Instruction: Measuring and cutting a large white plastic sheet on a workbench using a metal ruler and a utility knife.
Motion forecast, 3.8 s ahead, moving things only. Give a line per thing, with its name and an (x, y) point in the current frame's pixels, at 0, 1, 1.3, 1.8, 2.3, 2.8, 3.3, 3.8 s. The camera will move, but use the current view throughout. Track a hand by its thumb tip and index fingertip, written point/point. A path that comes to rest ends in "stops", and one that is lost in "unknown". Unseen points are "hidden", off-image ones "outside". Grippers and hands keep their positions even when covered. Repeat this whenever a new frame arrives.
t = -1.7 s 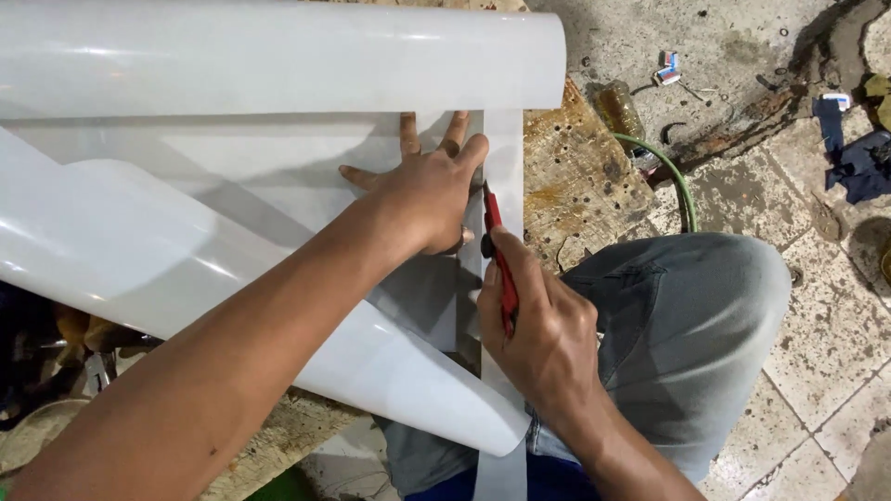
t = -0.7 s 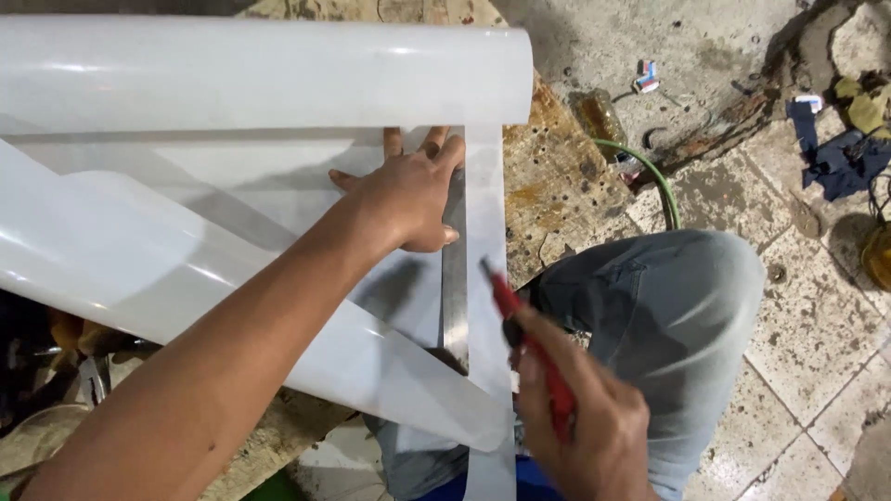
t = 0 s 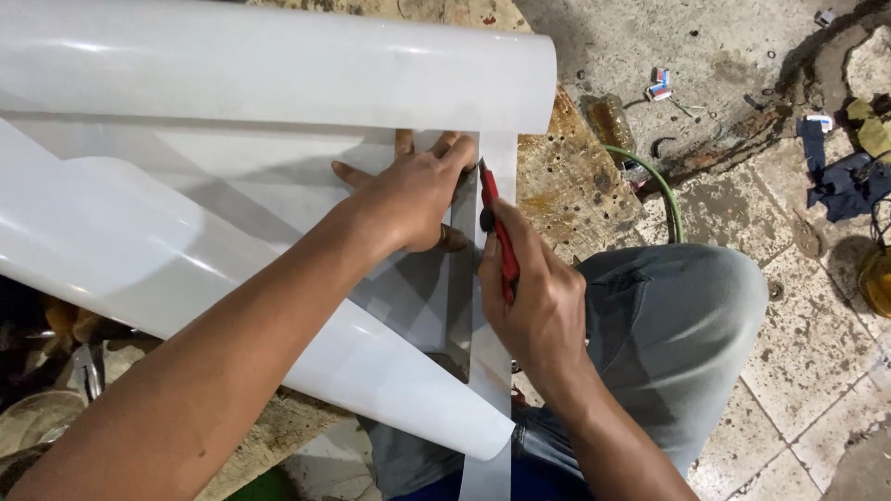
metal L-shaped square ruler: (461, 278) (442, 268) (438, 272) (439, 281) (436, 289) (453, 296) stops
red utility knife: (497, 234) (594, 367) (599, 377) (539, 370) (534, 365) (614, 345) (557, 326) (518, 345)
left hand: (434, 235)/(471, 158) (447, 246)/(476, 149) (454, 256)/(471, 152) (469, 270)/(474, 156) (469, 292)/(474, 148) (464, 300)/(473, 146) (445, 284)/(486, 152) (452, 293)/(483, 153)
right hand: (494, 244)/(489, 208) (604, 390)/(595, 355) (563, 357)/(554, 350) (497, 359)/(504, 379) (497, 353)/(496, 370) (684, 360)/(623, 314) (563, 329)/(563, 318) (520, 348)/(520, 335)

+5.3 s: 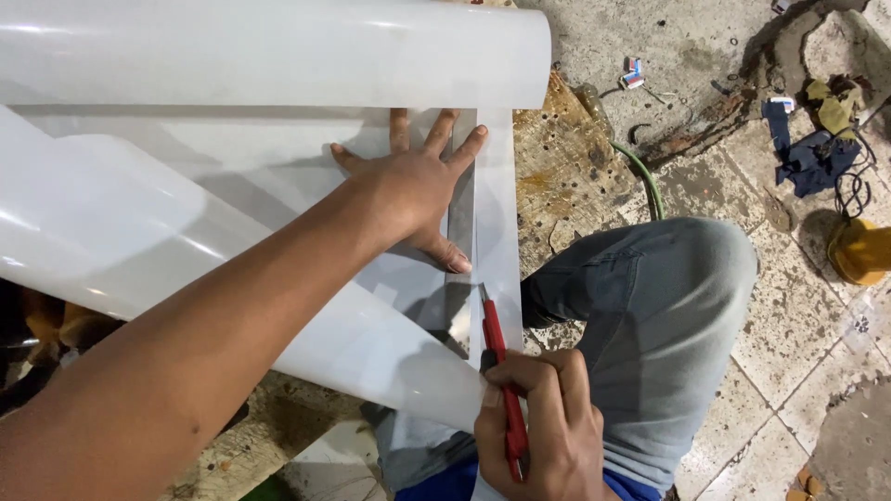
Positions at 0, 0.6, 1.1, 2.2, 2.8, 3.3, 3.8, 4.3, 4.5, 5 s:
large white plastic sheet: (258, 181) (228, 128) (195, 105) (224, 106) (207, 145) (177, 168) (219, 147) (220, 141) (211, 135) (223, 129)
metal L-shaped square ruler: (458, 278) (448, 175) (448, 176) (456, 189) (467, 194) (468, 193) (470, 181) (456, 192) (466, 147) (450, 150)
red utility knife: (503, 376) (563, 346) (590, 325) (551, 351) (602, 359) (598, 334) (595, 306) (562, 321) (561, 328) (559, 346)
left hand: (471, 281)/(485, 127) (457, 230)/(468, 75) (456, 166)/(472, 36) (463, 188)/(466, 70) (469, 207)/(459, 98) (503, 157)/(460, 72) (477, 208)/(463, 83) (458, 227)/(474, 99) (459, 199)/(482, 74) (435, 201)/(469, 82)
right hand: (497, 395)/(495, 379) (533, 324)/(528, 315) (551, 308)/(512, 276) (511, 352)/(512, 354) (564, 362)/(575, 353) (611, 268)/(597, 282) (548, 306)/(545, 282) (518, 333)/(510, 309) (539, 314)/(525, 299) (623, 234)/(589, 218)

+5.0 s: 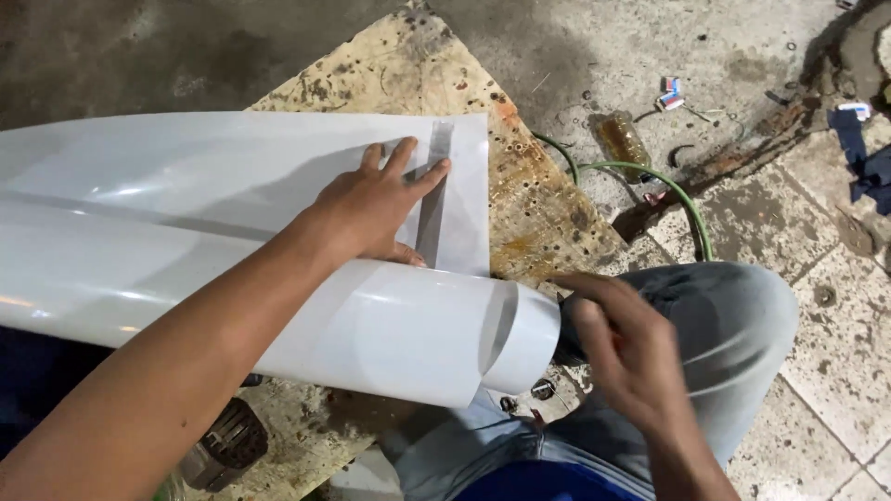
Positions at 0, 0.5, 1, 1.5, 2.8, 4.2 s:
large white plastic sheet: (237, 230) (247, 240) (239, 240) (232, 250) (211, 266) (370, 231)
metal L-shaped square ruler: (430, 223) (433, 244) (432, 278) (435, 281) (443, 246) (636, 132)
red utility knife: (526, 410) (516, 433) hidden hidden (586, 347) (668, 276)
left hand: (418, 269)/(446, 161) (430, 292)/(443, 175) (432, 313)/(445, 183) (433, 306)/(448, 174) (427, 276)/(442, 197) (285, 301)/(171, 242)
right hand: (578, 306)/(553, 286) (471, 419)/(461, 344) (446, 470)/(427, 406) (435, 436)/(434, 363) (443, 326)/(446, 281) (618, 182)/(634, 153)

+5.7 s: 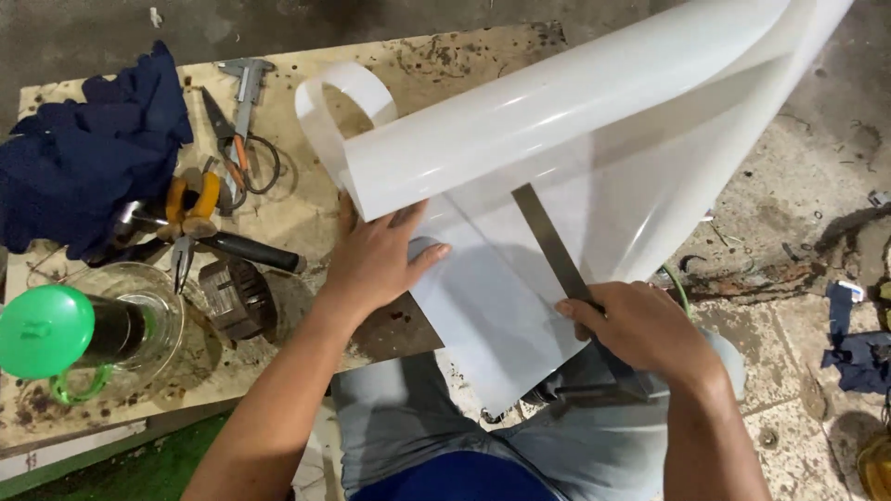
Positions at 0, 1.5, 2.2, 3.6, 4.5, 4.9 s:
large white plastic sheet: (585, 174) (592, 169) (590, 178) (567, 189) (566, 190) (560, 185)
metal L-shaped square ruler: (575, 285) (474, 308) (448, 294) (448, 293) stops
left hand: (447, 245)/(426, 194) (449, 336)/(426, 199) (461, 315)/(433, 209) (437, 274)/(403, 176) (433, 263)/(409, 165) (435, 263)/(404, 166)
right hand: (563, 300)/(583, 336) (461, 236)/(466, 204) (466, 403)/(465, 326) (468, 374)/(481, 339) (472, 355)/(467, 335) (475, 358)/(473, 333)

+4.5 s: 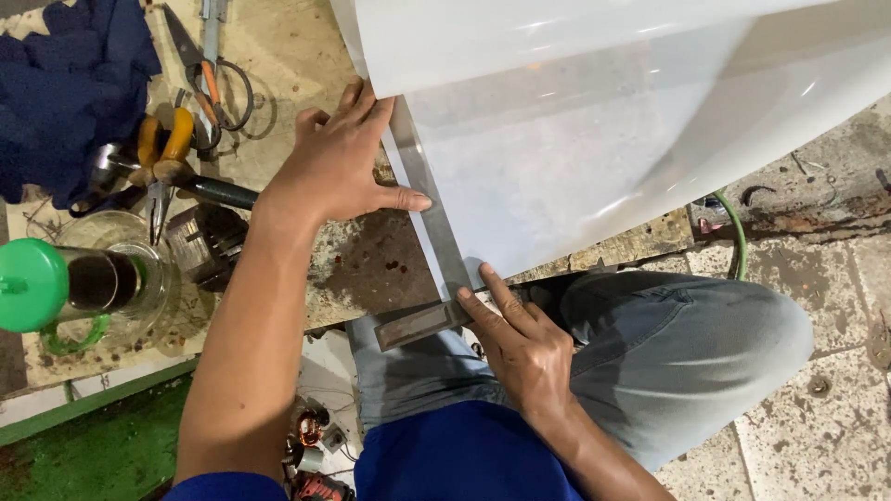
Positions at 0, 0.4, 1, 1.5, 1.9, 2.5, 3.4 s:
large white plastic sheet: (592, 111) (585, 105) (589, 92) (601, 99) (590, 101) (581, 104) (577, 110)
left hand: (428, 207)/(397, 87) (430, 207)/(392, 89) (422, 199)/(377, 46) (429, 217)/(391, 72) (434, 231)/(393, 89) stops

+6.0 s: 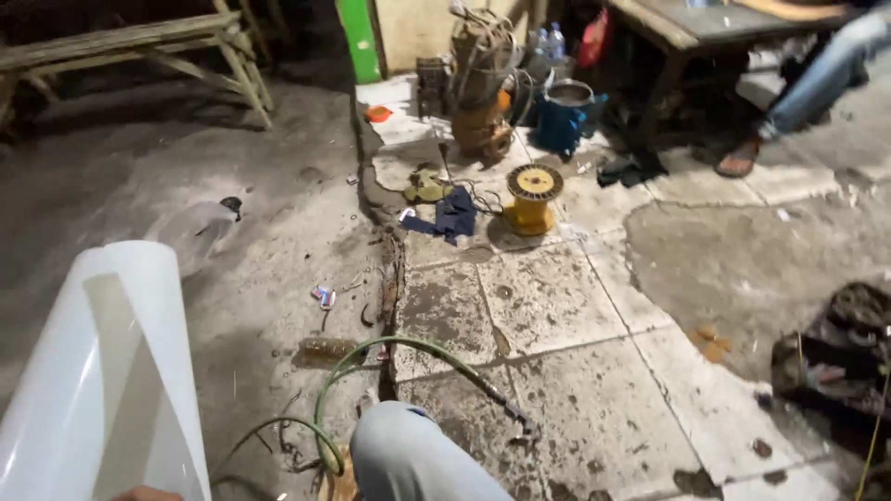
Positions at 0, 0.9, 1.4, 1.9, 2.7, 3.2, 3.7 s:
large white plastic sheet: (111, 376) (130, 489) outside outside outside outside outside
left hand: (270, 477)/(234, 398) outside outside outside outside outside outside

